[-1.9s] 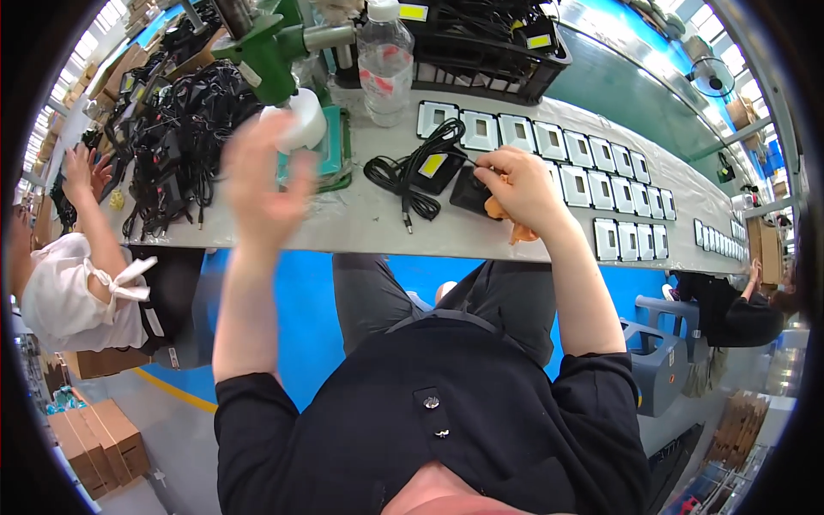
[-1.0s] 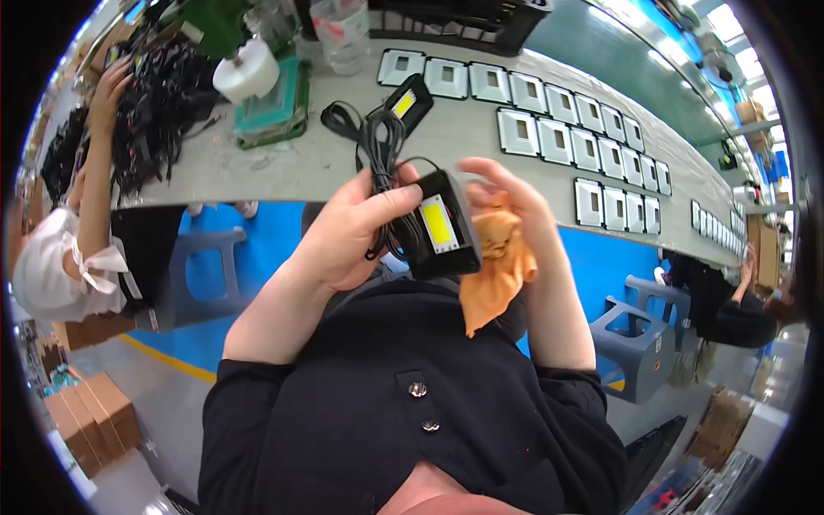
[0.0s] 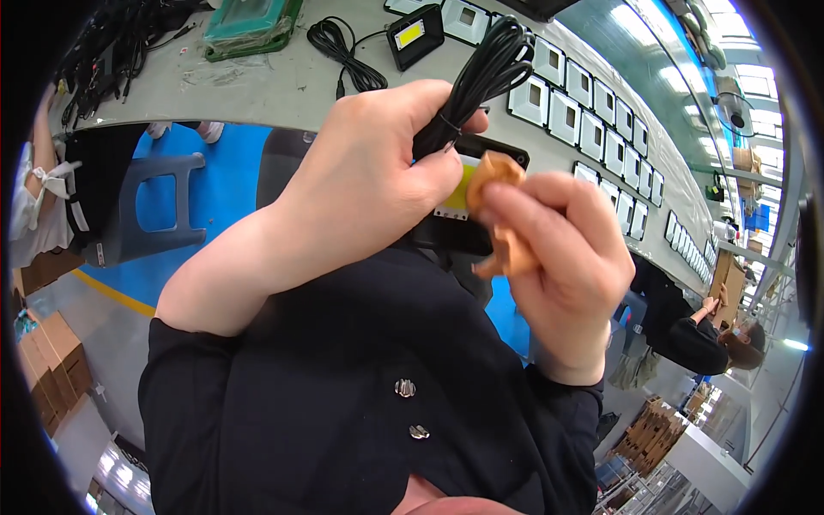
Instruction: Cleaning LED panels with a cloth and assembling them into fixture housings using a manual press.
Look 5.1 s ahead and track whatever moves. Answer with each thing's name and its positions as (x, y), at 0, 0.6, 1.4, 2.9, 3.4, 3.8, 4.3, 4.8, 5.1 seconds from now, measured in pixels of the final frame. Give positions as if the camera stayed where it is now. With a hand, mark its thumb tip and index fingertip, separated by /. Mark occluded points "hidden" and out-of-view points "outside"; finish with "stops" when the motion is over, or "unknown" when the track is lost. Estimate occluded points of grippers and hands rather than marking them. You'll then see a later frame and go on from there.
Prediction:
orange cleaning cloth: (500, 212) (502, 244) (540, 166) (596, 263) (536, 295) (623, 248) (583, 234) (628, 268) (551, 313)
black LED housing with cable: (461, 193) (467, 139) (481, 227) (494, 160) (545, 207) (563, 211) (548, 209) (550, 219) (542, 229)
left hand: (434, 146)/(461, 120) (431, 118)/(441, 68) (428, 311)/(503, 102) (483, 273)/(483, 34) (535, 296)/(570, 111) (536, 271)/(580, 141) (531, 251)/(574, 162) (517, 302)/(571, 118) (515, 324)/(608, 148)
right hand: (485, 235)/(490, 204) (491, 195)/(507, 193) (532, 173)/(569, 187) (599, 254)/(604, 229) (525, 235)/(521, 193) (606, 253)/(648, 236) (558, 231)/(602, 214) (632, 240)/(646, 225) (548, 230)/(553, 184)

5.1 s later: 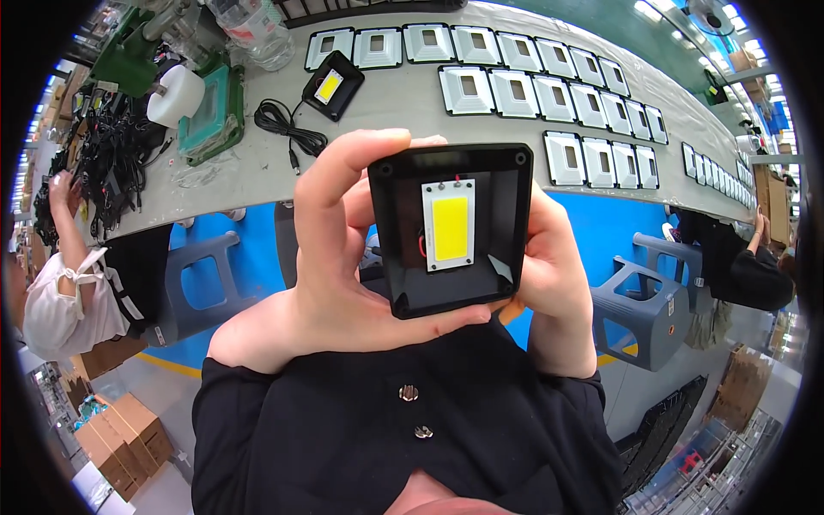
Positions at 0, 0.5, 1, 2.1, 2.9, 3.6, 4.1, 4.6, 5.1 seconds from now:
orange cleaning cloth: (511, 310) (481, 228) (541, 240) (541, 211) (425, 143) (478, 257) (283, 165) (268, 140) hidden
black LED housing with cable: (451, 229) (453, 211) (440, 213) (500, 143) (412, 145) (402, 144) (214, 147) (220, 110) (222, 113)
silver reflector cover with black rim: (466, 90) (466, 90) (466, 90) (426, 129) hidden hidden hidden hidden hidden
left hand: (467, 331)/(403, 132) (454, 265)/(415, 137) (468, 307)/(391, 117) (422, 161)/(425, 114) (409, 180)/(387, 99) (399, 179)/(393, 126) (220, 178)/(180, 126) (218, 125)/(187, 89) (216, 133)/(184, 89)
right hand: (486, 224)/(470, 176) (501, 242)/(490, 207) (521, 210)/(513, 172) (519, 166)/(528, 134) (434, 145)/(436, 138) (439, 215)/(435, 198) (236, 150)/(240, 128) (226, 112)/(250, 68) unknown

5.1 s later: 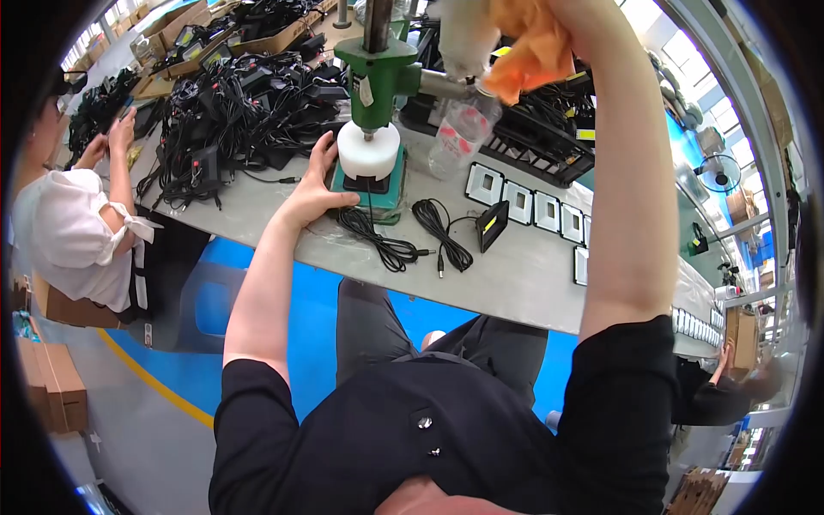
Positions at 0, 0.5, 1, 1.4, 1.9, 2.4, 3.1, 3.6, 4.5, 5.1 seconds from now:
orange cleaning cloth: (530, 49) (504, 146) (609, 354) (572, 320) (536, 306) (558, 298) (568, 320) (580, 331) (632, 350) (636, 346)
black LED housing with cable: (367, 182) (352, 181) (266, 138) hidden hidden hidden hidden hidden hidden hidden
black LED housing with cable: (492, 225) (492, 225) (492, 225) (492, 225) (497, 244) (549, 279) (562, 305) (562, 307) (578, 316) (577, 328)
press lever with white wrapped handle: (466, 39) (451, 49) (483, 47) (483, 47) (483, 47) (483, 47) hidden hidden hidden hidden
left hand: (359, 198)/(335, 130) (352, 189)/(341, 120) (261, 160)/(257, 107) (412, 158)/(434, 106) (483, 274)/(509, 214) (530, 312)/(562, 244) (553, 334)/(578, 281) (553, 331)/(577, 281) (565, 363)/(587, 257) (564, 372)/(588, 268)
right hand: outside (457, 73)/(488, 53) (625, 310)/(623, 295) (591, 282)/(585, 280) (544, 279)/(544, 266) (559, 307)/(565, 293) (561, 331)/(572, 315) (571, 338)/(578, 321) (624, 354)/(632, 334) (645, 346)/(645, 334)

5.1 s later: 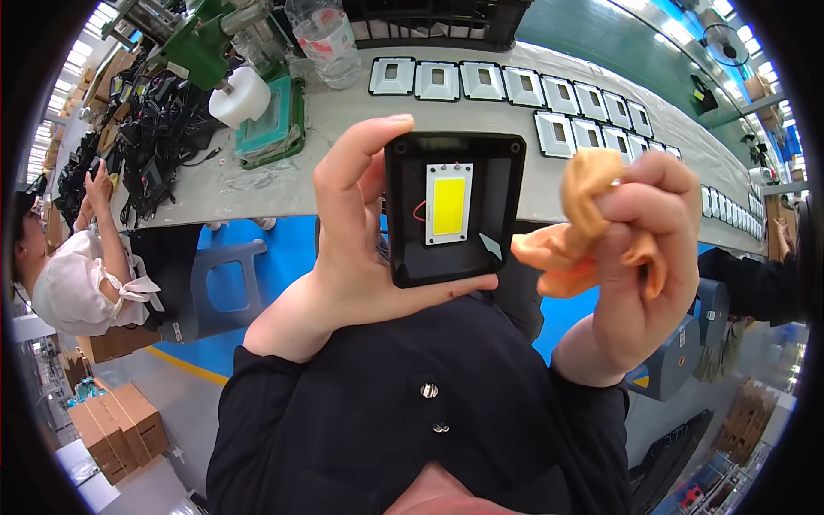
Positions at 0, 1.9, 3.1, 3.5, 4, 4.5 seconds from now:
orange cleaning cloth: (586, 229) (548, 232) (521, 185) (478, 125) (455, 128) (449, 213)
black LED housing with cable: (452, 207) (467, 196) (459, 149) (374, 170) (366, 178) (372, 168)
silver reflector cover with black rim: (393, 75) (393, 75) (370, 170) (351, 181) hidden hidden
left hand: (485, 281)/(390, 105) (505, 280)/(437, 117) (377, 203)/(356, 141) (380, 203)/(327, 136) (381, 201)/(344, 150) (385, 195)/(359, 150)
right hand: (601, 227)/(603, 204) (538, 209)/(533, 162) (475, 167)/(488, 156) (396, 165)/(413, 162) (383, 173)/(397, 166) (397, 186)/(424, 187)

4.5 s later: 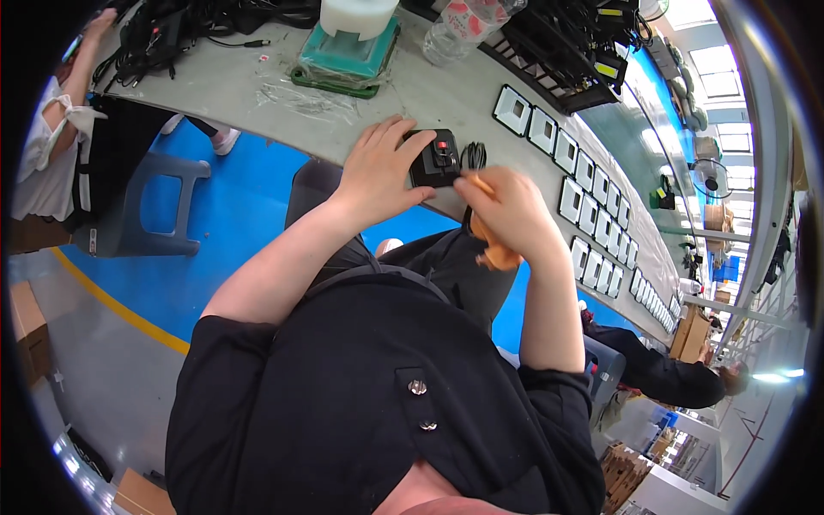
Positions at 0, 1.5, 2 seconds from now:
orange cleaning cloth: (493, 234) outside outside
black LED housing with cable: (435, 157) (349, 52) (354, 51)
left hand: (425, 186)/(431, 134) (329, 69)/outside (337, 62)/outside

